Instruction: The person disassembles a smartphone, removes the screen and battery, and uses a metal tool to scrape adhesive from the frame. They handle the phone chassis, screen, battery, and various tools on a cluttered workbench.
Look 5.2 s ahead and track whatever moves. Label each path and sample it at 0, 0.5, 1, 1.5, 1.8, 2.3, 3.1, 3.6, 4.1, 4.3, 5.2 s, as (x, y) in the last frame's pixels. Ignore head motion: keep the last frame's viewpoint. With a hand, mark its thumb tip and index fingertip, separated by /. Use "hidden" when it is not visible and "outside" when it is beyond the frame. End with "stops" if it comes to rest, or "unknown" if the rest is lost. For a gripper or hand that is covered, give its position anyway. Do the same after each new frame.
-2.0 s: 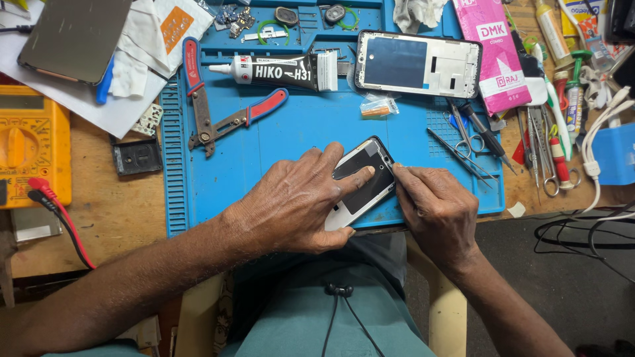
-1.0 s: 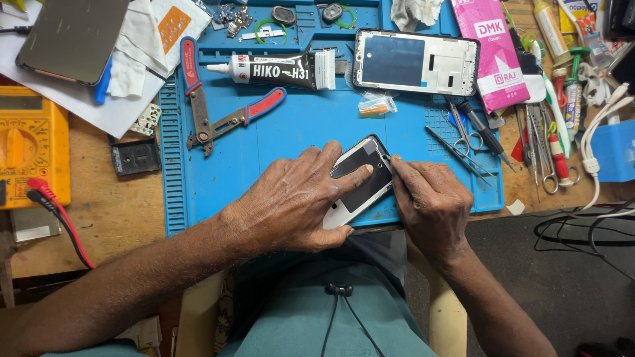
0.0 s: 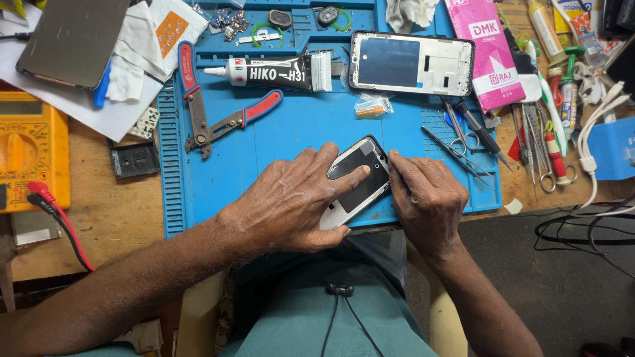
phone frame with black pad: (349, 185) (339, 178) (309, 135) (296, 129) (228, 90) (205, 91) stops
phone chassis with blue pad: (412, 63) (412, 63) (412, 63) (412, 63) (412, 63) (376, 41) (345, 144) (357, 143) (330, 129) (330, 100) (278, 80)
small plastic bag with orange strip: (373, 107) (373, 107) (373, 107) (373, 107) (373, 107) (373, 107) (373, 107) (373, 107) (373, 107) (373, 107) (378, 25)
left hand: (339, 233)/(359, 171) (329, 217)/(348, 164) (327, 120)/(335, 68) (294, 161)/(306, 93) (245, 110)/(237, 35) (331, 69)/outside (323, 98)/(371, 94) (323, 147)/(333, 102) (325, 161)/(333, 86) (311, 133)/(317, 79) (249, 65)/(298, 71)
right hand: (392, 166)/(394, 155) (386, 159)/(388, 148) (422, 134)/(431, 121) (425, 130)/(436, 119) (426, 124)/(438, 113) (430, 120)/(439, 112) (475, 115)/(475, 114) (394, 185)/(394, 174) (411, 161)/(410, 154) (426, 140)/(426, 132) (396, 31)/(393, 19)

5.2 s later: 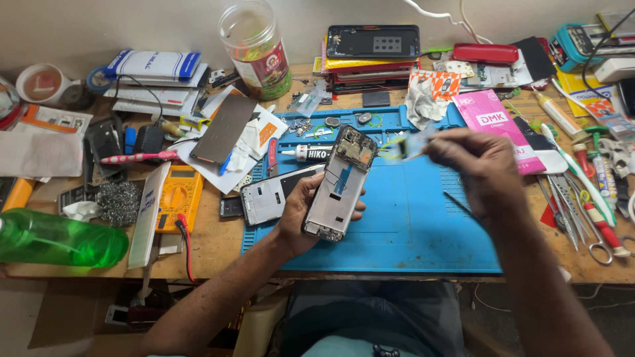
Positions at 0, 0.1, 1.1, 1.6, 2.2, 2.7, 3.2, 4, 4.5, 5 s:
phone chassis with blue pad: (340, 183) (343, 180) (352, 186) (363, 214) (361, 212) (361, 212) (361, 212) (382, 224) (373, 236) (381, 251)
small plastic bag with orange strip: (417, 145) (446, 113) (456, 125) stops
thin strand of adhesive: hidden hidden hidden hidden (400, 171) (303, 182) (304, 184) (306, 189) stops
left hand: (319, 174)/(356, 176) (322, 175)/(355, 176) (344, 183)/(359, 168) (367, 244)/(370, 199) (397, 160)/(389, 161) (288, 180)/(294, 173) (294, 171)/(286, 150) (396, 254)/(400, 209) (380, 240)/(391, 203) (387, 244)/(386, 210)
right hand: (435, 146)/(432, 137) (458, 134)/(460, 117) (434, 177)/(431, 170) (493, 148)/(487, 149) (453, 176)/(445, 178) (447, 203)/(441, 202) (442, 213)/(441, 207) (429, 218)/(429, 206) (423, 217)/(422, 204) (421, 220)/(422, 207)

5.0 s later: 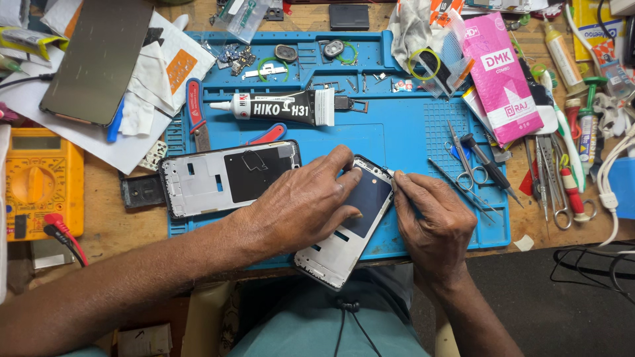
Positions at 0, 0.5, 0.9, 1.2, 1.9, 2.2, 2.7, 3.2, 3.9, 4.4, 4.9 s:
left hand: (355, 217)/(355, 175) (355, 215)/(359, 173) (353, 217)/(358, 172) (353, 216)/(358, 172) (356, 215)/(361, 170) (355, 216)/(362, 169) (356, 213)/(373, 167) stops

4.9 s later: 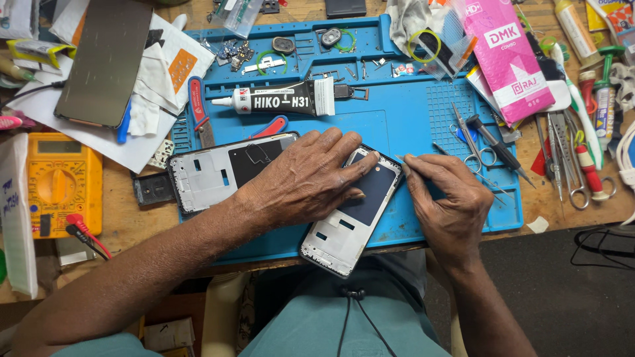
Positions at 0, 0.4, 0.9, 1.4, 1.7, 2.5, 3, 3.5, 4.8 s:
phone chassis with blue pad: (351, 211) (350, 210) (349, 209) (348, 207) (352, 208) (365, 188) (315, 111) (340, 124) (354, 187)
small metal scraper blade: (401, 159) (410, 158) hidden hidden hidden (423, 164) stops
left hand: (358, 202)/(372, 157) (357, 202)/(378, 158) (358, 198)/(358, 137) (361, 198)/(357, 138) (371, 206)/(360, 134) (353, 215)/(384, 138) (287, 120)/(335, 63) (318, 112)/(359, 106) (359, 221)/(388, 178)
right hand: (408, 170)/(409, 158) (416, 168)/(418, 157) (419, 166)/(418, 147) (393, 176)/(379, 155) (416, 160)/(409, 131) (454, 184)/(459, 165) (290, 227)/(279, 186) (436, 198)/(437, 186) (439, 176)/(440, 160)

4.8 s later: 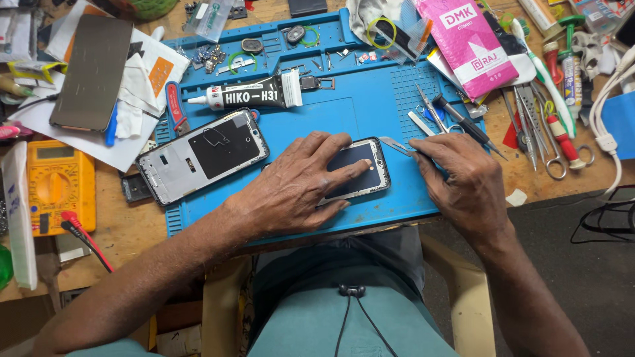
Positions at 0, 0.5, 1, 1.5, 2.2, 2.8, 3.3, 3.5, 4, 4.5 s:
left hand: (342, 209)/(365, 164) (343, 208)/(372, 175) (340, 209)/(372, 175) (340, 209)/(372, 176) (358, 161)/(366, 126) (388, 151)/(381, 144) (362, 205)/(362, 147) stops
right hand: (418, 158)/(416, 142) (416, 161)/(414, 145) (413, 161)/(411, 148) (412, 157)/(412, 149) (407, 155)/(408, 142) (408, 147)/(412, 141) (405, 149)/(404, 139) (401, 146)/(399, 138) (399, 147)/(395, 138) (396, 146)/(392, 138)

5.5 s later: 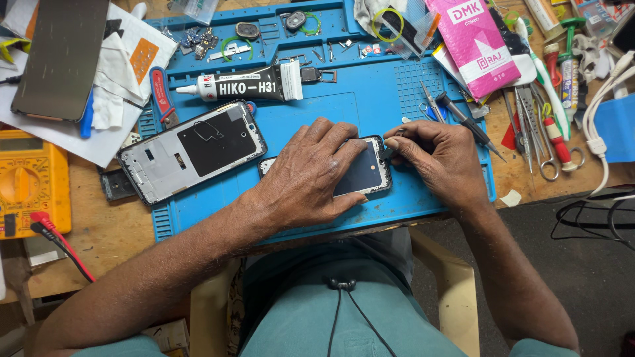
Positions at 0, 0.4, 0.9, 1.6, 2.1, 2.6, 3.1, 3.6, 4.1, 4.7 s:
small metal scraper blade: (387, 153) (389, 157) (391, 154) (391, 153) (389, 154) (392, 151) (385, 147) (405, 143) (379, 155) (388, 156)
left hand: (360, 203)/(363, 143) (360, 203)/(363, 145) (361, 206)/(365, 149) (357, 211)/(372, 167) (355, 211)/(376, 170) (369, 195)/(367, 163) (370, 165)/(365, 154) (371, 155)/(364, 150) (372, 163)/(368, 152) (362, 196)/(374, 172)
right hand: (392, 143)/(388, 138) (395, 146)/(388, 142) (398, 140)/(392, 133) (394, 140)/(392, 124) (394, 141)/(392, 125) (396, 138)/(395, 122) (390, 138)/(389, 120) (399, 148)/(403, 135) (385, 163)/(388, 152) (392, 161)/(392, 151)

